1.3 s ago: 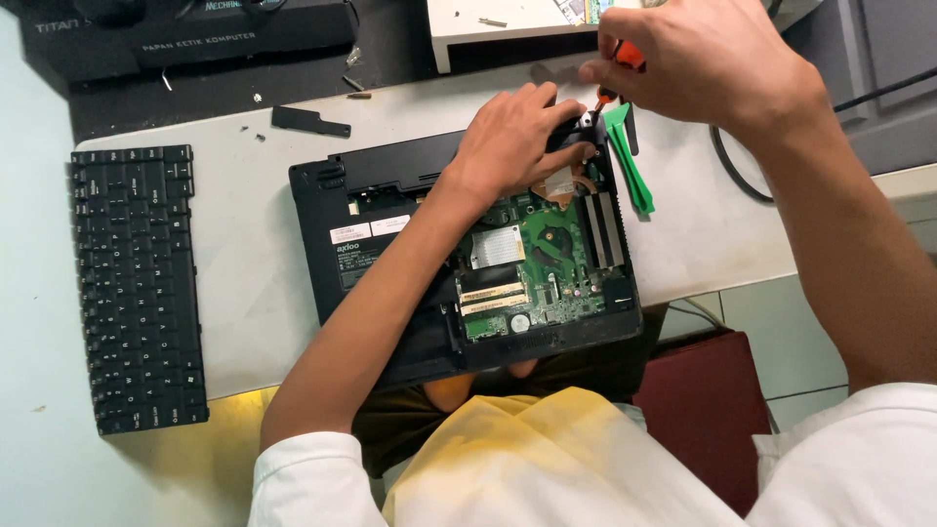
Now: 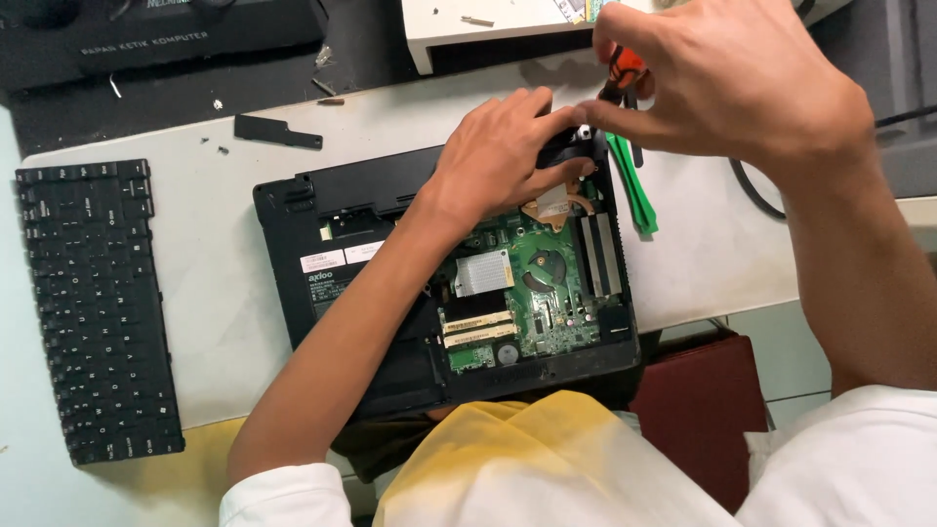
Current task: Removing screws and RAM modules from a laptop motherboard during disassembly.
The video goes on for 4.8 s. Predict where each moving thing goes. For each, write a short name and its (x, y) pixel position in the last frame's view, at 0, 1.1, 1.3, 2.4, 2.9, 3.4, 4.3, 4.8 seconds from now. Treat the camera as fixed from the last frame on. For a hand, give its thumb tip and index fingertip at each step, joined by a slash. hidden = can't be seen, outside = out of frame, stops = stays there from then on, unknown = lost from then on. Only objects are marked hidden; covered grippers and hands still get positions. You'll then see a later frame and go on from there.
black laptop with exposed motherboard: (451, 278) (451, 278) (451, 278) (457, 271) (457, 272) (465, 274) (432, 279) (425, 279)
orange and black screwdriver: (624, 70) (713, 42) (721, 39) (587, 112) (585, 116) (604, 106) (431, 126) (435, 119)
left hand: (592, 165)/(577, 117) (232, 143)/(234, 145) (227, 133)/(225, 129) (421, 177)/(395, 152) (415, 165)/(390, 160) (321, 195)/(321, 173) (311, 200)/(301, 162) (312, 198)/(310, 167)

